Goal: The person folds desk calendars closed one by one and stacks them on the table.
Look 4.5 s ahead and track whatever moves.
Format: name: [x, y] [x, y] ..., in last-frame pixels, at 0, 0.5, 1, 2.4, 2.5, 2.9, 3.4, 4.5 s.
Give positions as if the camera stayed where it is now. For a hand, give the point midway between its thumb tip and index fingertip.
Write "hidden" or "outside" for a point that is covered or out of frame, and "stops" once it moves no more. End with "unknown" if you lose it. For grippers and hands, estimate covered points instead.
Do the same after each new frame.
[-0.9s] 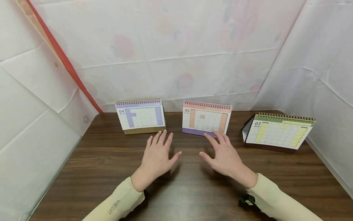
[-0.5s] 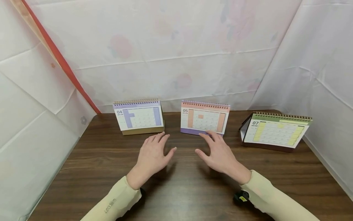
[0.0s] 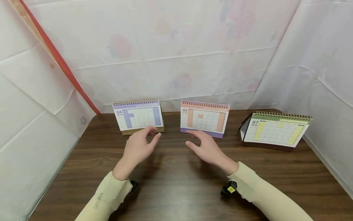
left hand: [154, 133] [130, 118] [105, 111] [109, 109] [109, 109] [109, 108] [108, 106] [106, 103]
right hand: [181, 137] [173, 126] [166, 114] [158, 105] [158, 105] [157, 105] [157, 104] [154, 100]

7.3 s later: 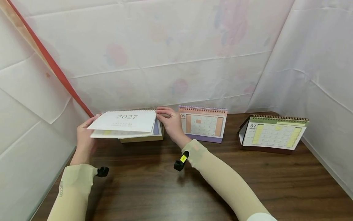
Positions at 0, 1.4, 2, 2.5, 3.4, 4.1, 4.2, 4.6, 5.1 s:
white desk calendar with gold base: [135, 125] [137, 125] [137, 125] [137, 126] [134, 128] [149, 136] [153, 137] [172, 140] [188, 145]
left hand: [95, 114] [106, 121] [106, 120] [105, 119] [100, 120] [115, 130] [120, 131] [138, 135] [155, 141]
right hand: [150, 113] [154, 119] [153, 118] [154, 119] [153, 120] [171, 128] [176, 128] [195, 131] [211, 138]

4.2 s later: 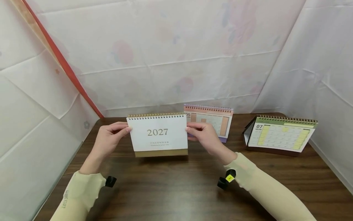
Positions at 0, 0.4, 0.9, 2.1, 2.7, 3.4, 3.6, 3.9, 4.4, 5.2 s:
white desk calendar with gold base: [158, 134] [177, 138] [193, 143] [195, 153] [195, 153] [196, 147] [196, 145] [196, 143] [196, 145] [197, 160]
left hand: [126, 128] [144, 133] [161, 138] [164, 157] [163, 160] [165, 154] [166, 148] [164, 140] [165, 140] [167, 150]
right hand: [181, 127] [200, 130] [216, 137] [216, 158] [217, 162] [218, 155] [219, 152] [218, 143] [219, 142] [215, 151]

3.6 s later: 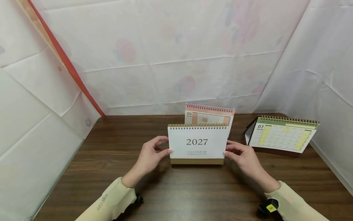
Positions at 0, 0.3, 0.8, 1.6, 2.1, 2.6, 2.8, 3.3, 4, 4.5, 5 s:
white desk calendar with gold base: [197, 144] [197, 142] [197, 144] [197, 159] [198, 166] stops
left hand: [167, 147] [166, 139] [166, 139] [168, 149] [168, 154] [169, 156] [169, 156] [169, 158] [178, 182] stops
right hand: [219, 151] [219, 143] [220, 142] [215, 151] [214, 157] [214, 157] [215, 157] [213, 164] [208, 182] stops

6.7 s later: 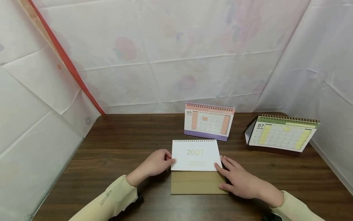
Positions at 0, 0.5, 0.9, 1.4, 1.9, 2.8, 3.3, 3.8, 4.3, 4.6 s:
white desk calendar with gold base: [197, 166] [198, 166] [197, 165] [197, 165] [192, 166] [165, 166] [150, 165] [141, 164] [133, 165] [134, 165]
left hand: [168, 161] [168, 162] [169, 159] [168, 157] [162, 157] [138, 151] [126, 153] [119, 153] [110, 152] [111, 152]

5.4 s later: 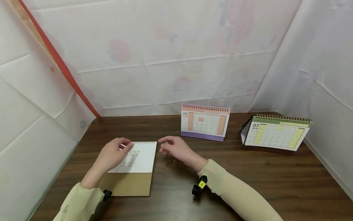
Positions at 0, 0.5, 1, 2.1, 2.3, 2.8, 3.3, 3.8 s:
left hand: [127, 144] [156, 128] [170, 115] [180, 110] [179, 109] [179, 108] [178, 107] [177, 105]
right hand: [155, 144] [184, 131] [228, 121] [222, 120] [222, 119] [224, 117] [226, 114] [228, 110]

